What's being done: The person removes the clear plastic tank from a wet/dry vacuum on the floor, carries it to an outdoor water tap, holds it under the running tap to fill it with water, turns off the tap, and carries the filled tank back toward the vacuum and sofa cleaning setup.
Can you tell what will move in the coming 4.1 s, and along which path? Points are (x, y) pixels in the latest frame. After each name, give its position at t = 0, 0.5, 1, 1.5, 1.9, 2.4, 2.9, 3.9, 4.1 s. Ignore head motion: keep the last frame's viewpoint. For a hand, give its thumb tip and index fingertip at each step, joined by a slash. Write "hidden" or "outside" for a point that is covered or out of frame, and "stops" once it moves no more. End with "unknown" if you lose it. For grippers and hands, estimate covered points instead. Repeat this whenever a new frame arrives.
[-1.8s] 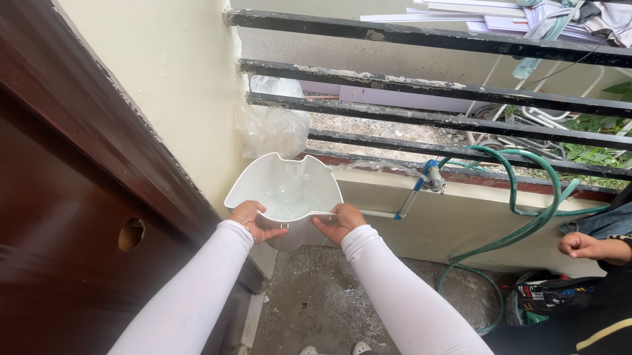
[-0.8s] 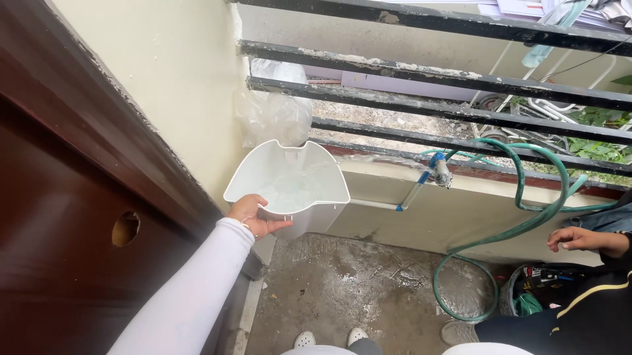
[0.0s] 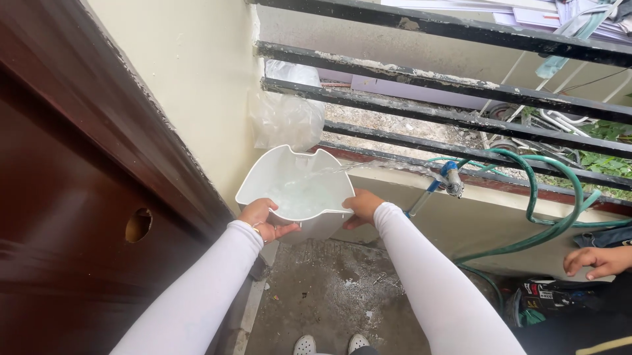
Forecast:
left hand: (275, 206)/(279, 206) (267, 199)/(275, 203) (265, 198)/(268, 204) (267, 197)/(271, 203) (267, 197)/(269, 204) (269, 199)/(272, 205) (269, 200)/(272, 204) (268, 207)/(270, 212) (267, 207)/(269, 213)

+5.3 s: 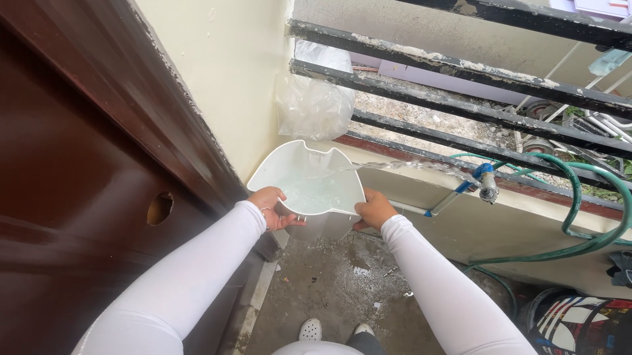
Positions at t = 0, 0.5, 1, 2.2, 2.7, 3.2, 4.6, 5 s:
translucent white plastic water tank: (309, 184) (307, 187) (306, 186) (308, 204) stops
left hand: (284, 197)/(286, 201) (281, 202)/(286, 208) (280, 201)/(285, 208) (286, 221)/(291, 227) (287, 225)/(292, 231) stops
right hand: (357, 207)/(347, 193) (356, 209)/(347, 193) (355, 208)/(346, 192) (356, 229)/(348, 209) (359, 230)/(351, 212) (360, 227)/(352, 208) (361, 225)/(354, 202) (362, 225)/(355, 203)

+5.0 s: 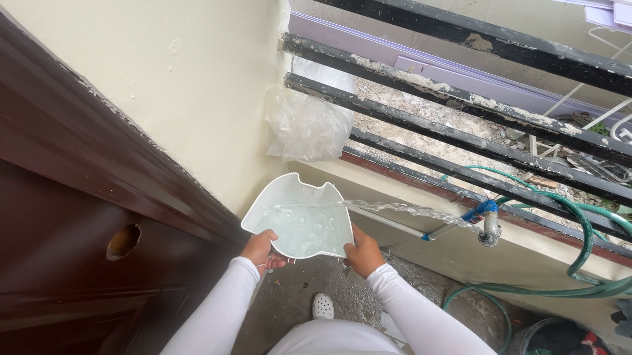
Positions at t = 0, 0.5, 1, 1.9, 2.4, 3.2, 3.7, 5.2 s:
left hand: (274, 235)/(282, 241) (276, 235)/(282, 241) (275, 236)/(281, 242) (270, 234)/(279, 243) (272, 238)/(282, 243) (266, 234)/(273, 235) (267, 236)/(273, 239) (259, 238)/(267, 238)
right hand: (348, 245)/(344, 220) (349, 245)/(345, 220) (349, 245)/(344, 220) (349, 249)/(343, 219) (354, 247)/(350, 219) (348, 246)/(346, 217) (351, 248)/(349, 219) (498, 231)/(490, 240)

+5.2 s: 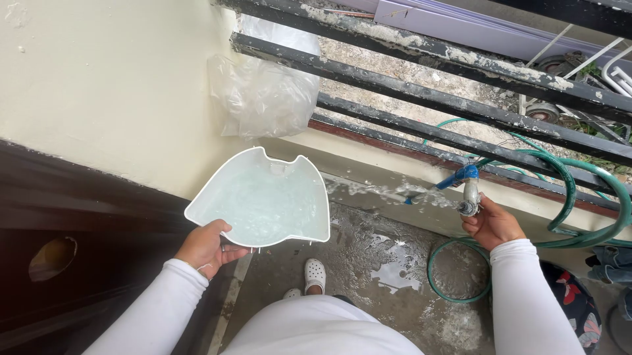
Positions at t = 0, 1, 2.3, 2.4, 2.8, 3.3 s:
translucent white plastic water tank: (261, 199) (277, 201) (269, 198) (272, 199) (275, 204) (305, 210)
metal tap handle: (469, 208) (466, 202) (466, 201) (467, 201) (468, 205) (485, 212)
left hand: (227, 227)/(238, 224) (249, 223)/(257, 224) (232, 223)/(243, 221) (234, 223)/(246, 225) (241, 226)/(253, 231) (272, 229)/(281, 235)
right hand: (479, 195)/(470, 205) (326, 231)/(317, 231) (474, 190)/(481, 210) (470, 188)/(478, 207) (468, 186)/(469, 195) (357, 225)/(341, 238)

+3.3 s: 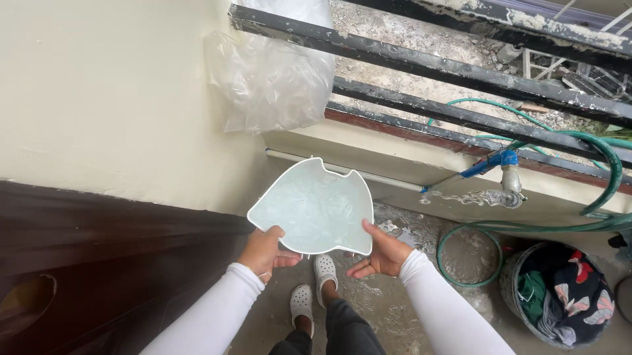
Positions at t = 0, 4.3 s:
left hand: (280, 230)/(289, 236) (276, 316)/(271, 311)
right hand: (371, 220)/(352, 234) (500, 191)/(467, 190)

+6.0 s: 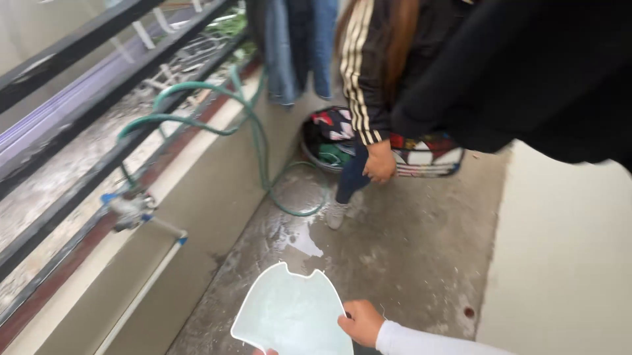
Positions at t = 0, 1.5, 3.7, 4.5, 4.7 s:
translucent white plastic water tank: (292, 314) (557, 258) (532, 17) outside outside
left hand: (270, 338)/(269, 338) (516, 244)/(504, 247) (510, 18)/(505, 19) outside outside
right hand: (340, 317)/(347, 319) (576, 302)/(573, 310) unknown

